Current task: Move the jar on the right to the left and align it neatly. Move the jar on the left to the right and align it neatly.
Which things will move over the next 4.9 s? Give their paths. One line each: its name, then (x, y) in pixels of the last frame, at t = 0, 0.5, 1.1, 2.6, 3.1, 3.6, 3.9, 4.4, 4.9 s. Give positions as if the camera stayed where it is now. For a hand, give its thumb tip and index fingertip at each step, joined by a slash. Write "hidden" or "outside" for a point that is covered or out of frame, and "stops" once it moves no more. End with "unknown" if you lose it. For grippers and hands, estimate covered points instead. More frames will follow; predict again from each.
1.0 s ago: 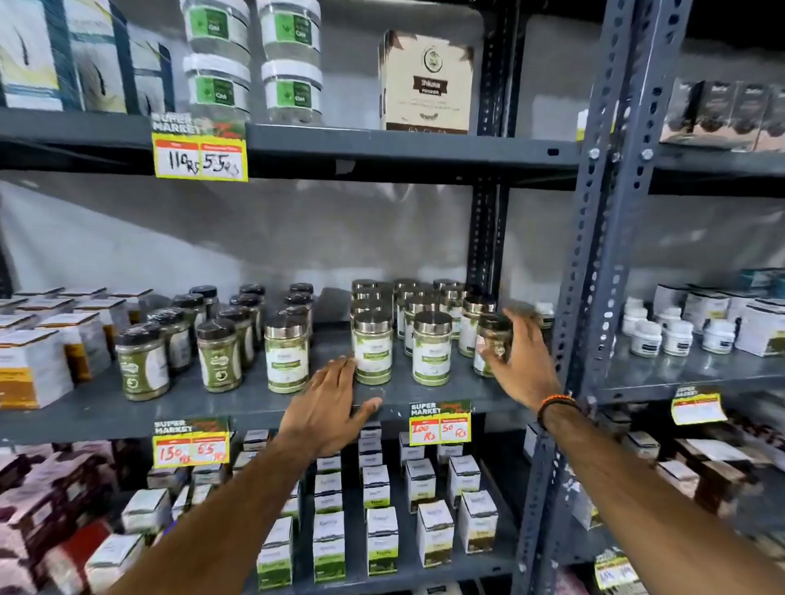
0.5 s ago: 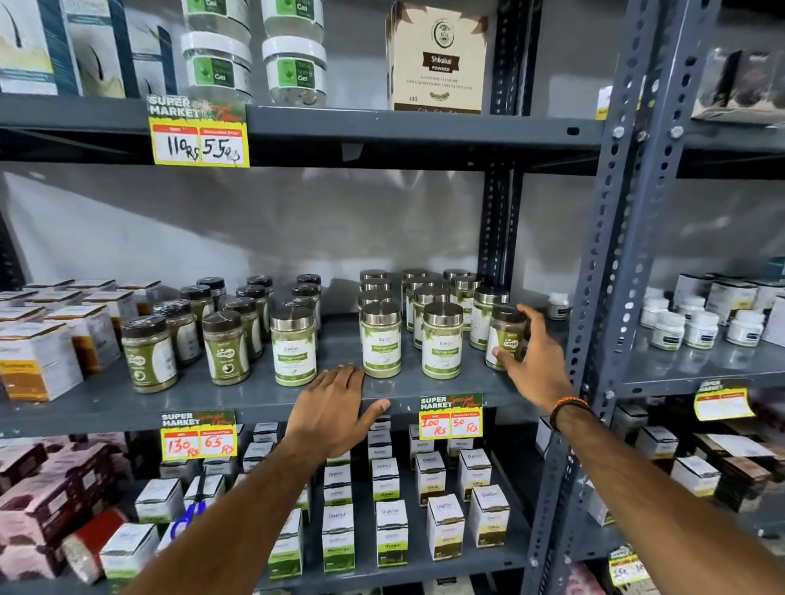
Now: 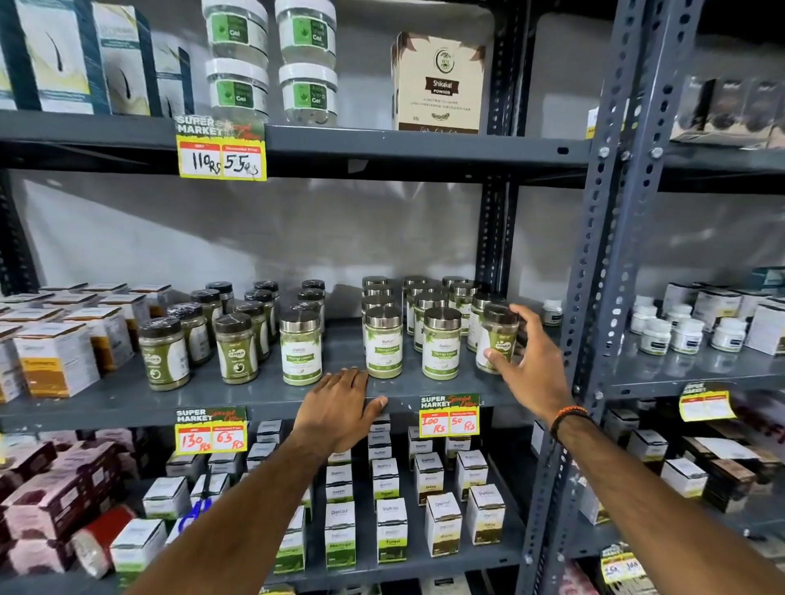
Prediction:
dark-lidded jar with olive green label: (497, 340) (359, 342) (250, 366) stops
silver-lidded jar with white and green label: (300, 345) (300, 345) (300, 345) (310, 348) (442, 313) (512, 344) (499, 344) (499, 341) (499, 338)
left hand: (384, 394)/(365, 366) (277, 380)/(262, 344) (145, 402)/(123, 380) (140, 399)/(122, 390) (291, 331)/(273, 305) (370, 380)/(347, 363) stops
right hand: (488, 356)/(511, 308) (351, 357)/(376, 300) (236, 385)/(256, 326) (295, 365)/(328, 336) (424, 333)/(461, 301) (499, 356)/(530, 332) (488, 356)/(514, 338) (481, 369)/(501, 358) (479, 367)/(500, 359)

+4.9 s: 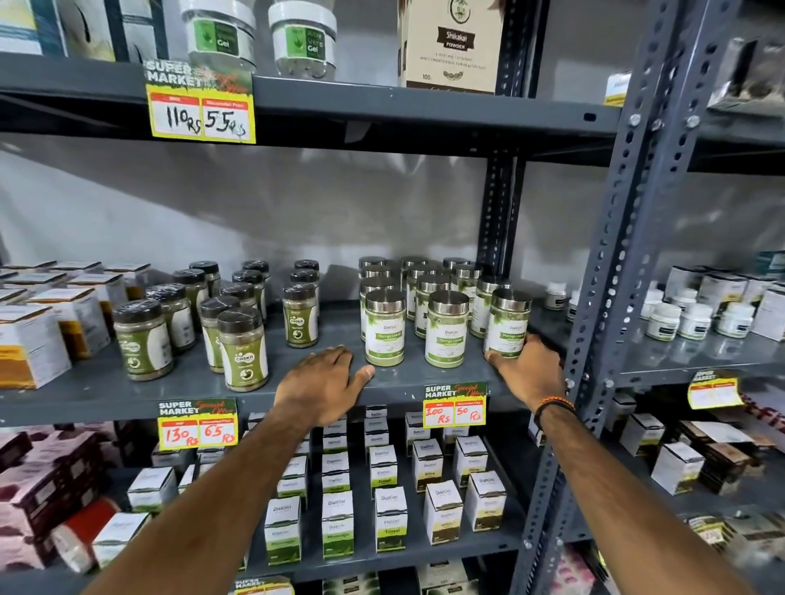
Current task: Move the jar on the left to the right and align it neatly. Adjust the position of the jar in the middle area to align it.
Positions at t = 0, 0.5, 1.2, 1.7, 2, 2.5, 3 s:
dark-lidded jar with olive green label: (243, 348) (243, 348) (243, 348) (243, 346) (255, 345) (285, 331) (293, 330)
left hand: (372, 369)/(348, 350) (370, 371)/(349, 350) (175, 333)/(153, 295) (121, 385)/(95, 352) (130, 386)/(119, 365) stops
right hand: (486, 354)/(507, 346) (486, 357)/(520, 347) (271, 357)/(308, 318) (210, 379)/(255, 342) (229, 375)/(264, 350) (258, 366)/(293, 352) (261, 363)/(302, 354)

